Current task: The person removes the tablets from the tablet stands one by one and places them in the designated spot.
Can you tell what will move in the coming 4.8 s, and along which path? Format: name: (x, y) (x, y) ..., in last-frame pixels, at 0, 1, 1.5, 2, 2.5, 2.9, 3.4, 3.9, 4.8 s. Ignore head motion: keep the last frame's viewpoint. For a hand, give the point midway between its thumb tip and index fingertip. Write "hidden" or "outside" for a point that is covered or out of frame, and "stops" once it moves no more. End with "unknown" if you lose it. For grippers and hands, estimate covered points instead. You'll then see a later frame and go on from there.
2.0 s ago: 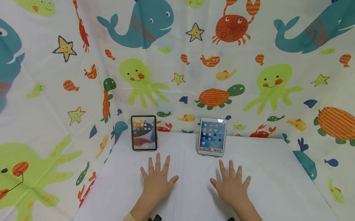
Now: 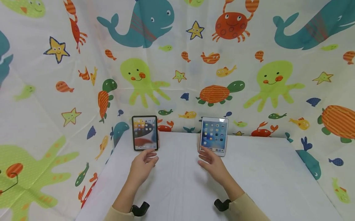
left hand: (153, 154) (141, 143) (138, 139) (130, 135) (126, 131) (124, 128) (125, 127) (126, 128) (128, 124)
right hand: (195, 153) (180, 143) (175, 138) (169, 134) (163, 130) (160, 127) (158, 125) (157, 125) (154, 122)

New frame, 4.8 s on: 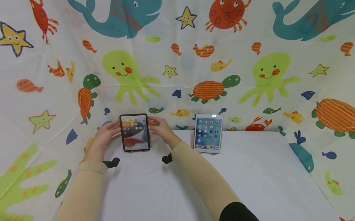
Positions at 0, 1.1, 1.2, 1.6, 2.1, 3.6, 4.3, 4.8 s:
black-framed tablet: (135, 133) (134, 134) (133, 134) (133, 135) (132, 135) (136, 155) (135, 166) (135, 173)
left hand: (115, 124) (116, 123) (116, 124) (114, 124) (114, 122) (121, 139) (121, 150) (121, 157)
right hand: (144, 121) (140, 122) (140, 122) (140, 122) (140, 121) (146, 137) (147, 148) (147, 156)

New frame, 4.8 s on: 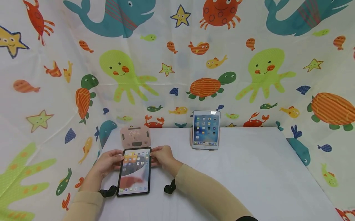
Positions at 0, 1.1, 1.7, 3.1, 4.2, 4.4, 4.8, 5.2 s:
left hand: (120, 156) (122, 161) (122, 161) (116, 160) (125, 151) (129, 150) (138, 147) (144, 145)
right hand: (146, 154) (147, 159) (149, 159) (153, 154) (161, 153) (163, 152) (170, 151) (182, 150)

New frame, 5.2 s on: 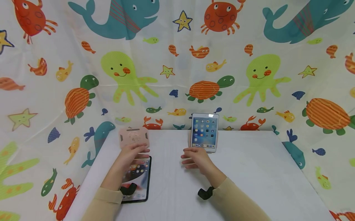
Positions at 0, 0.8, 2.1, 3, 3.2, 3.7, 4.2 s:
left hand: (142, 146) (155, 141) (176, 125) (184, 119) (186, 118) (190, 117) (191, 117)
right hand: (181, 152) (212, 144) (222, 123) (216, 119) stops

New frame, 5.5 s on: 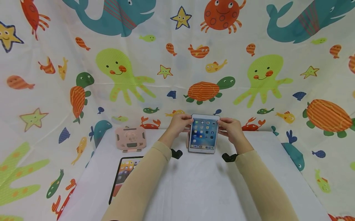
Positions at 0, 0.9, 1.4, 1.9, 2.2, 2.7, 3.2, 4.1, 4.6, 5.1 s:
white-framed tablet: (204, 134) (204, 140) (205, 147) (205, 156) (205, 162) (204, 173) (205, 179) (204, 183) stops
left hand: (190, 119) (190, 124) (191, 130) (190, 138) (189, 144) (188, 155) (188, 161) (188, 165) (186, 165) (184, 165)
right hand: (215, 120) (215, 124) (215, 130) (215, 139) (214, 144) (213, 155) (213, 160) (212, 165) (211, 167) (211, 168)

